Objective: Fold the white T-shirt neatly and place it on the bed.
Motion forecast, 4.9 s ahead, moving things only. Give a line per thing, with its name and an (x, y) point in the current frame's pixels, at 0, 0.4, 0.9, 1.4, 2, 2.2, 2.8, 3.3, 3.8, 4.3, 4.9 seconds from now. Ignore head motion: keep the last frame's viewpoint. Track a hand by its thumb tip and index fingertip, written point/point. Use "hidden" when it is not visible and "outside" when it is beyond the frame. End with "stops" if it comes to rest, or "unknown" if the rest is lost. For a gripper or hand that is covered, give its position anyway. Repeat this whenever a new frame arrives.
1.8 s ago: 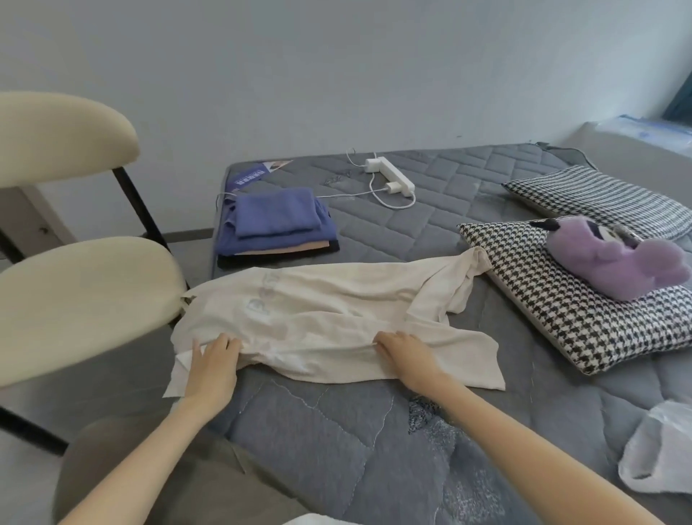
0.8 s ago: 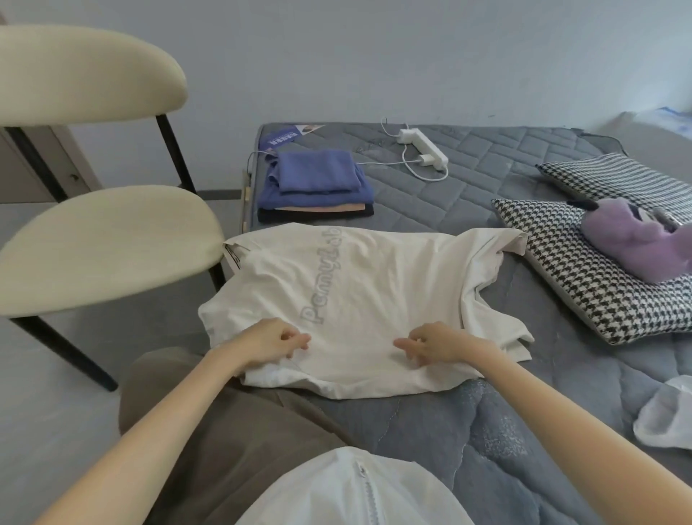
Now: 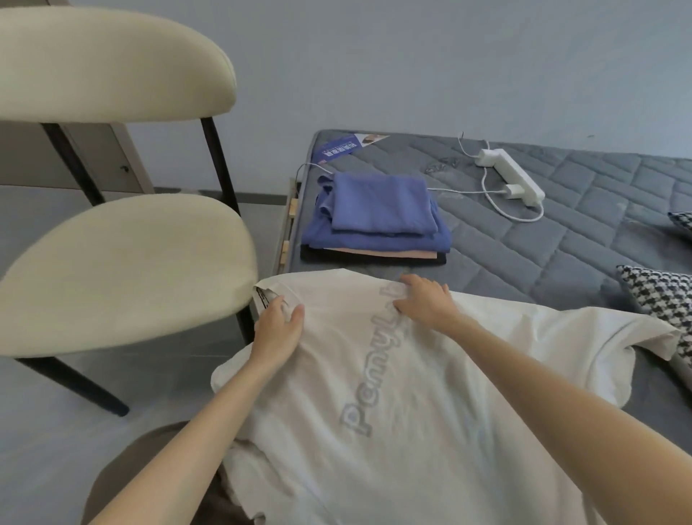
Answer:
white T-shirt: (432, 401) (431, 407) (425, 404) (443, 377) (440, 373) (440, 371) (440, 366) (436, 360) (436, 314) (436, 310) (435, 351)
left hand: (298, 306)/(284, 304) (299, 280)/(289, 292) (287, 250)/(285, 245) (281, 178)/(273, 185) (300, 178)/(298, 180) (303, 176)/(301, 179) (312, 167)/(313, 173) (305, 170)/(306, 180) (301, 174)/(301, 179) (304, 199)/(309, 196) (297, 309)/(258, 303)
right hand: (396, 302)/(402, 279) (384, 349)/(387, 348) (371, 344)/(379, 342) (402, 252)/(414, 246) (375, 255)/(377, 248) (410, 218)/(412, 217) (425, 196)/(419, 211) (405, 201)/(402, 210) (504, 120)/(497, 123) (465, 139)/(458, 140) (409, 247)/(405, 225)

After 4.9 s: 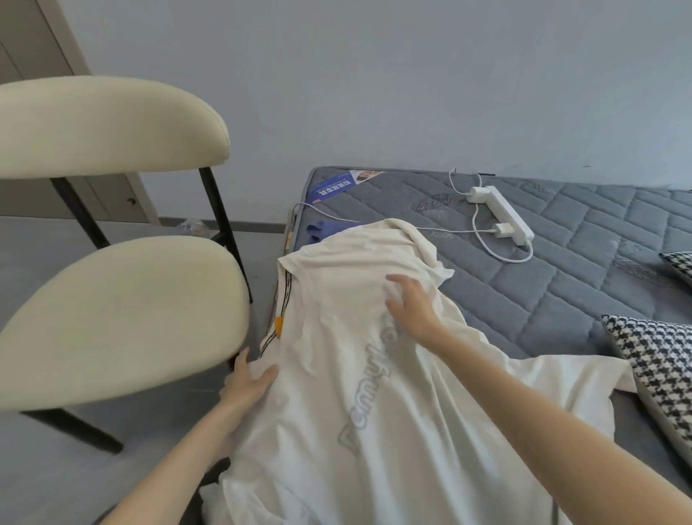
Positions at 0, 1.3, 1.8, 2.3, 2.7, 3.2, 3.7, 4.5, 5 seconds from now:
white T-shirt: (416, 406) (412, 442) (407, 444) (412, 454) (409, 455) (414, 434) (418, 433) (409, 457) (421, 465)
left hand: (281, 361)/(247, 351) (196, 505)/(197, 501) outside/(185, 503) outside outside (205, 411)/(207, 387) (230, 438)/(237, 452) (191, 464)/(180, 501) (194, 474)/(190, 470)
right hand: (391, 301)/(388, 277) outside outside (283, 512)/outside outside (350, 449)/(352, 483) (317, 512)/(333, 522) outside outside

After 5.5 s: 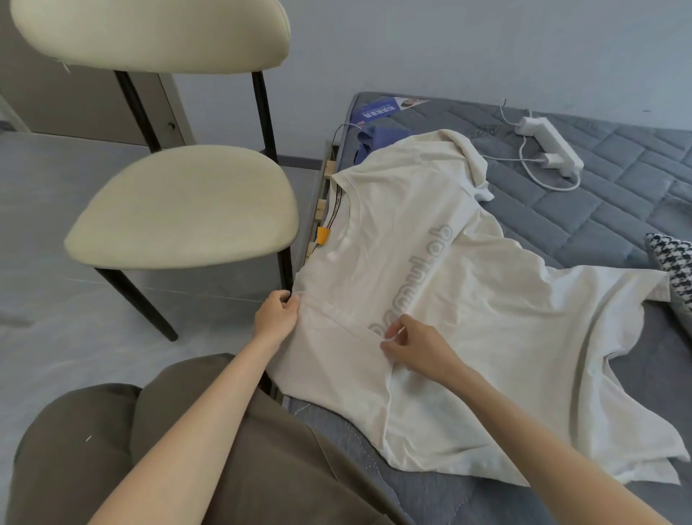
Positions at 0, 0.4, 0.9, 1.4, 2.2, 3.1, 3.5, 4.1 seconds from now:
white T-shirt: (465, 314) (467, 306) (472, 305) (461, 305) (457, 278) (449, 294) (449, 285) (447, 295)
left hand: (294, 293)/(295, 300) (299, 277)/(301, 281) (328, 261)/(329, 246) (425, 262)/(403, 225) (415, 261)/(393, 229) (430, 170)/(410, 183) (400, 138)/(399, 147) (418, 164)/(406, 155)
right hand: (382, 342)/(389, 338) (389, 342)/(408, 342) (405, 333)/(418, 328) (481, 212)/(483, 207) (504, 106)/(504, 108) (491, 222)/(478, 236) (504, 215)/(506, 217) (483, 239)/(502, 229)

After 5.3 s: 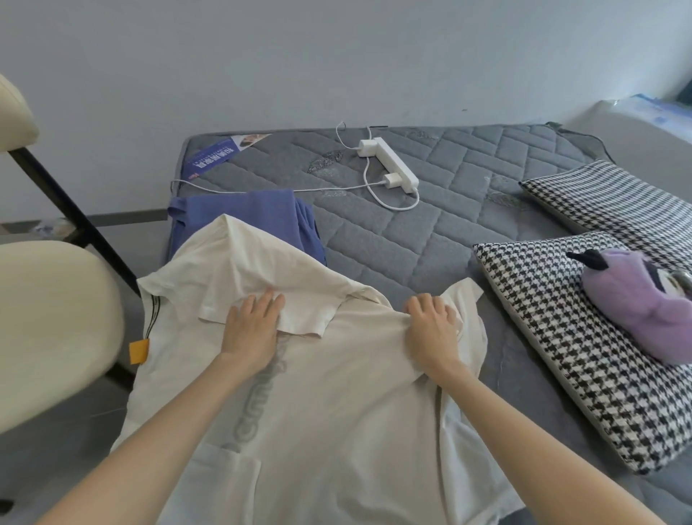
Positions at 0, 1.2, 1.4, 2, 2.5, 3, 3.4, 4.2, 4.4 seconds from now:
white T-shirt: (319, 395) (301, 397) (297, 394) (280, 409) (191, 398) (109, 351) outside hidden hidden
left hand: (273, 322)/(279, 291) (138, 422)/(109, 429) (131, 424)/(123, 433) (102, 432)/(98, 430) outside outside unknown
right hand: (424, 329)/(411, 321) (222, 279)/(149, 254) (214, 279)/(150, 253) (226, 262)/(220, 272) (157, 181)/(134, 186) (155, 27)/(117, 14) unknown

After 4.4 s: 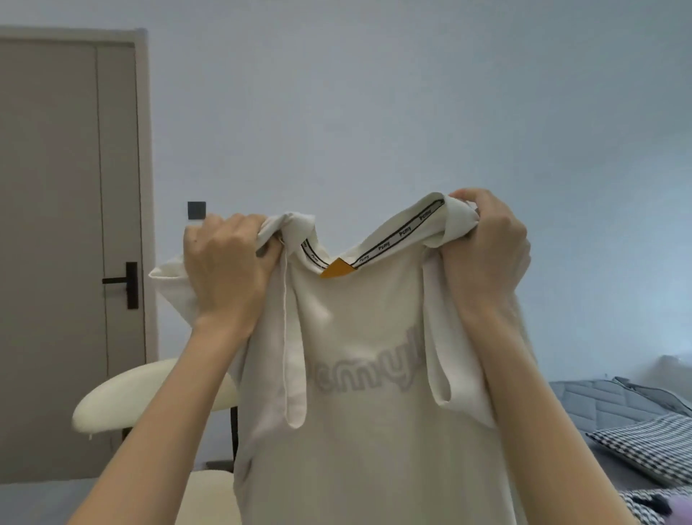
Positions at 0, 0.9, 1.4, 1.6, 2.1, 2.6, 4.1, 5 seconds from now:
white T-shirt: (368, 401) (378, 483) outside outside outside outside outside outside
left hand: (268, 230)/(261, 234) (324, 365)/(323, 365) (320, 411)/(324, 406) (325, 472)/(332, 456) outside outside outside outside
right hand: (460, 221)/(453, 197) (431, 381)/(426, 372) (435, 430)/(428, 419) (442, 477)/(432, 465) outside (460, 521)/(461, 507) (467, 512)/outside outside

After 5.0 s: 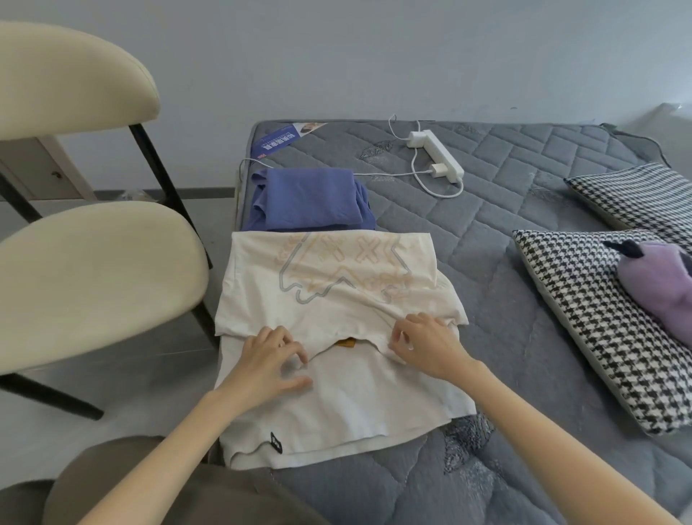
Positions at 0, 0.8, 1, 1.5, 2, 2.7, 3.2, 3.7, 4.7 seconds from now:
white T-shirt: (341, 341) (340, 345) (337, 345) (351, 337) (352, 345) (356, 368) (353, 358) (358, 317) (354, 328)
left hand: (314, 380)/(307, 361) (314, 451)/(334, 400) (298, 453)/(325, 406) (262, 387)/(279, 383) (247, 435)/(272, 388) (208, 426)/(224, 441) (209, 348)/(216, 342) (225, 266)/(234, 263) (330, 309)/(321, 284)
right hand: (389, 339)/(397, 337) (451, 393)/(470, 378) (418, 385)/(457, 359) (531, 362)/(508, 351) (464, 427)/(435, 379) (502, 414)/(492, 413) (496, 341)/(483, 343) (468, 269)/(459, 272) (388, 321)/(384, 300)

